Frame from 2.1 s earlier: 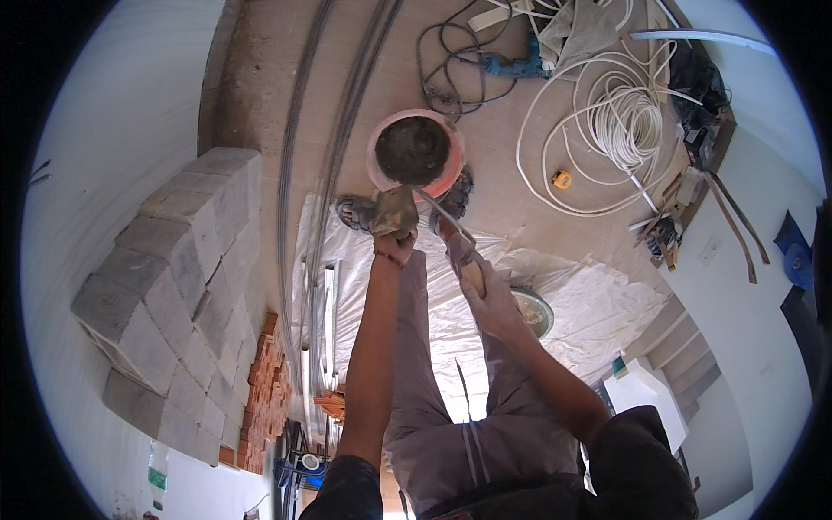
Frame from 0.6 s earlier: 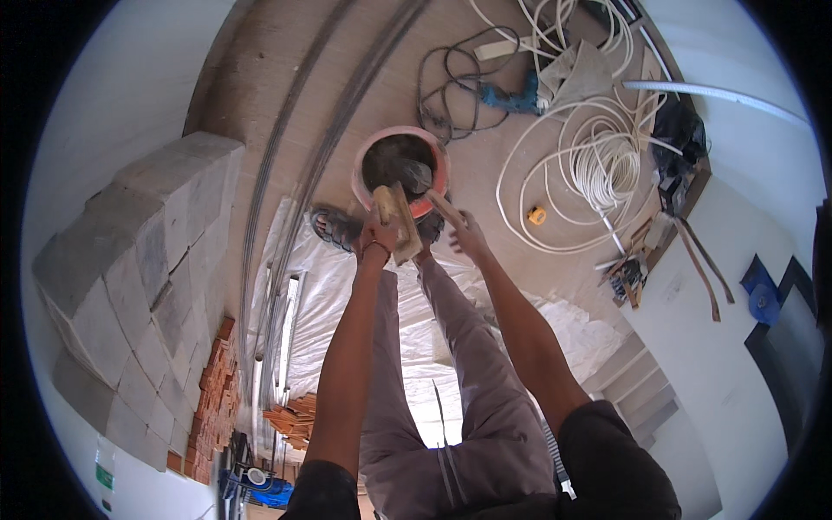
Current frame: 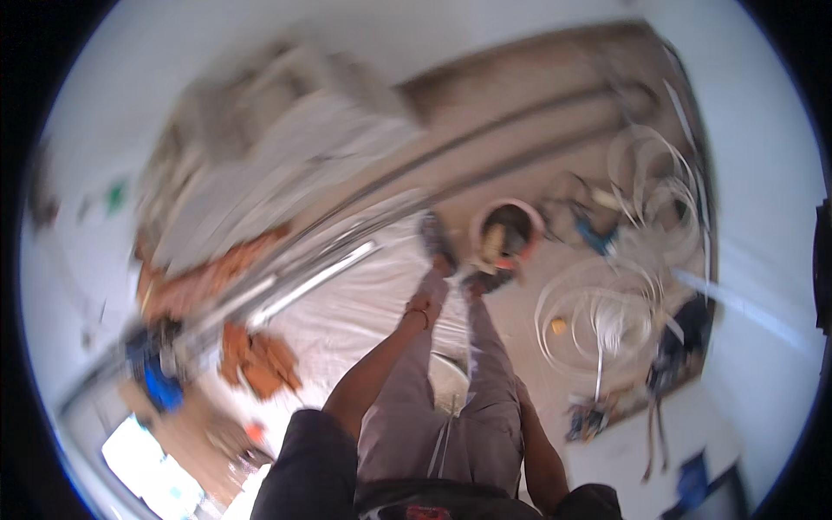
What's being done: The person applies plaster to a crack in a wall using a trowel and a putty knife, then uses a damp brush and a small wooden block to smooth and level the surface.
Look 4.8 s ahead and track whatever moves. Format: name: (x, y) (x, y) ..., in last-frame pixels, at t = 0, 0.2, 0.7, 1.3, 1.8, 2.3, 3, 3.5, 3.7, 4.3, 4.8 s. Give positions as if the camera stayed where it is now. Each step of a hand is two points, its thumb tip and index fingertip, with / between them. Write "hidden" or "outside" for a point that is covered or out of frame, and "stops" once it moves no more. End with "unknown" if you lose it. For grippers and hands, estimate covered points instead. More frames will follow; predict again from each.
long rectangular plastering float: hidden (250, 379) (250, 379) (250, 379) (250, 379) (253, 387) (180, 428) (188, 442) (214, 459) (368, 451) (717, 456)
left hand: (435, 311)/(432, 300) (421, 353)/(413, 338) (373, 444)/(371, 427) (330, 428)/(337, 423) (282, 411)/(287, 409) (261, 401)/(265, 402) (197, 474)/(195, 467) outside/(180, 519) outside (141, 519)/(129, 482) outside/(464, 514)
right hand: (512, 373)/(506, 374) (516, 391)/(514, 387) (487, 389)/(504, 380) (336, 361)/(342, 352) (265, 351)/(268, 345) (264, 388)/(269, 381) (178, 441)/(179, 440) (195, 483)/(182, 476) (214, 498)/(193, 497) (346, 515)/(358, 489) (701, 503)/(728, 438)

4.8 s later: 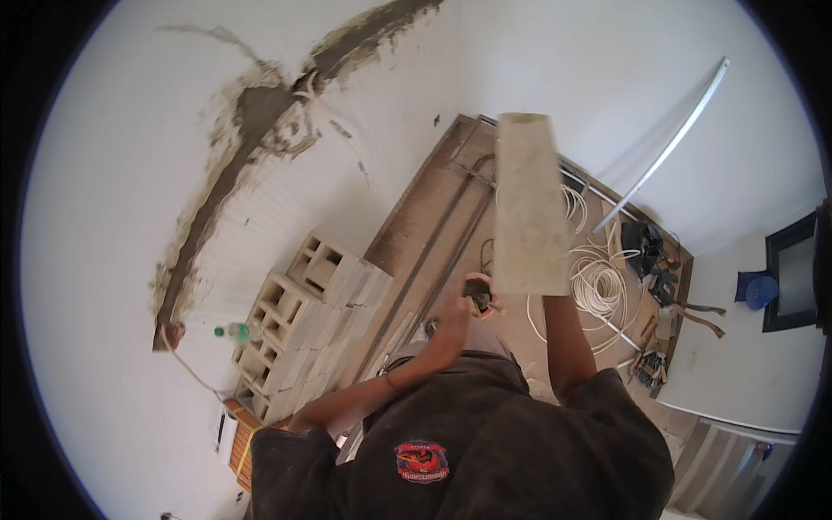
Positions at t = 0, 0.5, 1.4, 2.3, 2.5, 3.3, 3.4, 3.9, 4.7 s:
long rectangular plastering float: (530, 205) (525, 189) (455, 34) (453, 33) (443, 43) (454, 60) (450, 62) (440, 34) (441, 8)
left hand: (458, 302)/(462, 278) (188, 87)/(186, 76) outside outside outside outside outside outside outside
right hand: (550, 213)/(532, 201) (537, 195)/(529, 203) (462, 33)/(448, 34) (457, 30)/(449, 32) (448, 40)/(441, 43) (462, 61)/(450, 63) (458, 62)/(446, 66) (451, 26)/(442, 31) outside/(443, 8)

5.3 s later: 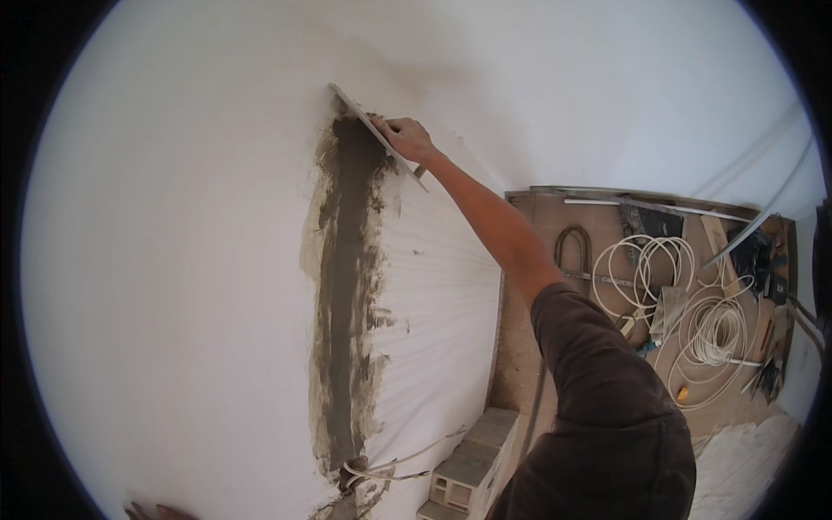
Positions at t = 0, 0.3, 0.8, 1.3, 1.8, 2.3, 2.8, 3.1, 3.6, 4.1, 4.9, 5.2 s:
long rectangular plastering float: (378, 136) (377, 145) (364, 166) (342, 222) (461, 350) (526, 472) outside (556, 512) (545, 514) outside outside outside
left hand: (159, 508)/(131, 502) (157, 506)/(131, 502) (158, 507)/(130, 503) (158, 508)/(129, 504) (158, 502)/(130, 499) (225, 501)/(210, 473) (533, 518)/(545, 505) (535, 516)/(543, 502) outside/(550, 511) outside outside outside
right hand: (374, 121)/(383, 134) (370, 130)/(377, 142) (360, 151)/(366, 158) (345, 219)/(352, 212) (459, 350)/(443, 358) (521, 475)/(500, 479) outside outside/(545, 519) outside outside outside (624, 510)/(620, 503)

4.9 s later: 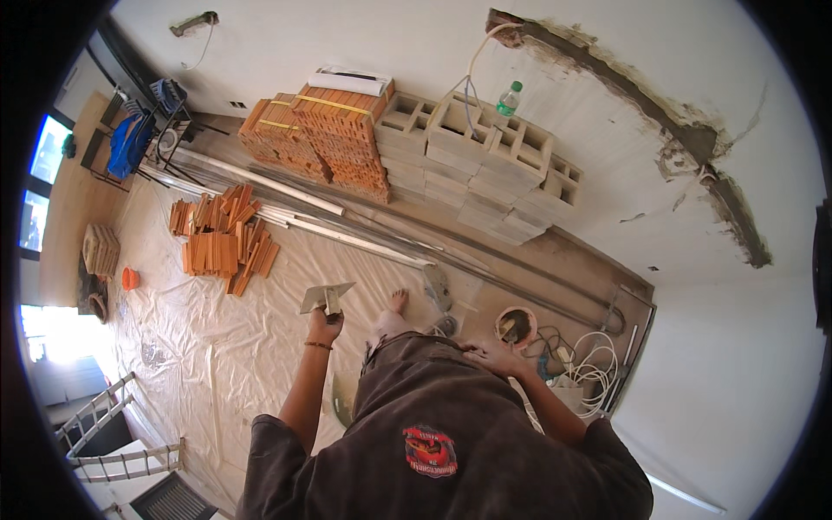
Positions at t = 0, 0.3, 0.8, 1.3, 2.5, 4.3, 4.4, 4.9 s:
long rectangular plastering float: (326, 298) (344, 303) (370, 295) (411, 248) (324, 274) (196, 410) (176, 406) (132, 371)
left hand: (321, 301)/(327, 298) (338, 304)/(342, 300) (377, 307)/(379, 296) (419, 271)/(412, 255) (327, 305)/(329, 282) (196, 412)/(201, 412) (175, 410)/(175, 407) (130, 375)/(129, 373)
right hand: (468, 357)/(466, 344) (520, 378)/(520, 370) (514, 364)/(514, 361) (504, 381)/(502, 381) (312, 234)/(293, 225) (141, 301)/(143, 302) (143, 297)/(144, 297) (138, 280)/(138, 280)

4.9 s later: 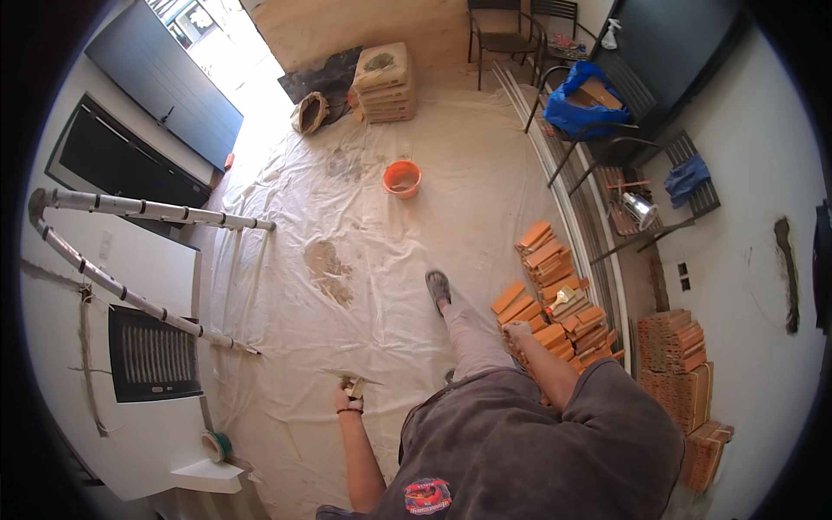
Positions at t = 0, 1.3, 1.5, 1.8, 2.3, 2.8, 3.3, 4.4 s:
long rectangular plastering float: (354, 383) (382, 210) (391, 199) (394, 195) (404, 220) (441, 241) (448, 243) (589, 439)
orange bucket: (402, 179) (406, 186) (413, 177) (410, 180) (436, 223) (475, 253) (472, 262) (564, 451)
paintbrush with red-tipped handle: (562, 299) (562, 299) (562, 299) (562, 299) (562, 299) (565, 300) (492, 373) outside
left hand: (342, 379)/(345, 379) (386, 203)/(383, 207) (389, 187)/(390, 191) (397, 182)/(401, 185) (407, 211)/(406, 216) (441, 239)/(436, 242) (461, 255)/(457, 258) (591, 445)/(589, 439)
right hand: (504, 327)/(504, 328) (517, 335)/(520, 341) (487, 330)/(485, 342) (451, 293)/(446, 305) (515, 318)/(514, 322) (552, 312)/(558, 317) (485, 384)/(484, 388) outside

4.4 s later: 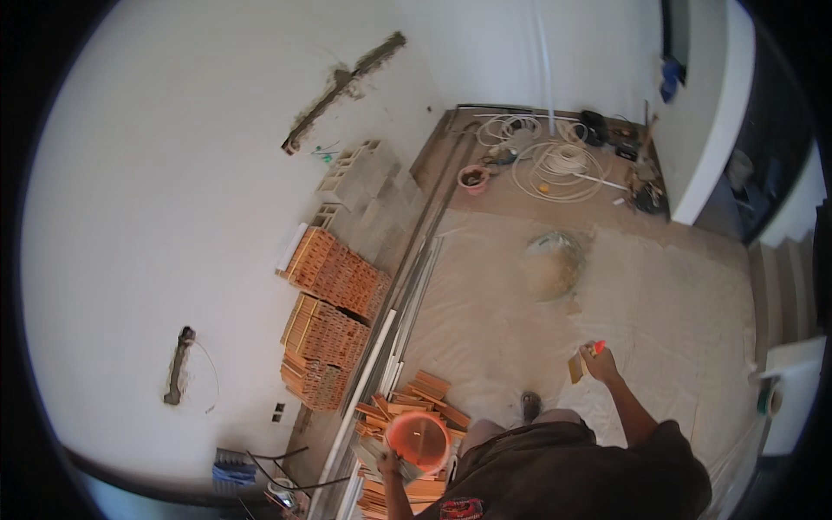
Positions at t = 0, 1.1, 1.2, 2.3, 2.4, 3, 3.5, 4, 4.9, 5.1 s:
long rectangular plastering float: (386, 458) (407, 202) (410, 199) (501, 179) (499, 175) (484, 142) (455, 180) (490, 194) stops
orange bucket: (417, 442) (431, 207) (432, 203) (501, 185) stops
paintbrush with red-tipped handle: (584, 361) (560, 254) (553, 245) (512, 219) (510, 217) (520, 199) (505, 159) (508, 175) (508, 176) (502, 174)
left hand: (386, 451)/(387, 455) (421, 203)/(420, 205) (425, 198)/(424, 200) (501, 183)/(502, 183) (502, 182)/(502, 182) (478, 146)/(477, 145) (444, 177)/(453, 179) (480, 191)/(486, 194) stops
right hand: (577, 349)/(578, 350) (563, 255)/(568, 265) (558, 246)/(563, 255) (513, 213)/(518, 223) (512, 211)/(518, 220) (516, 206)/(519, 207) (509, 166)/(511, 169) (510, 182)/(513, 183) stops

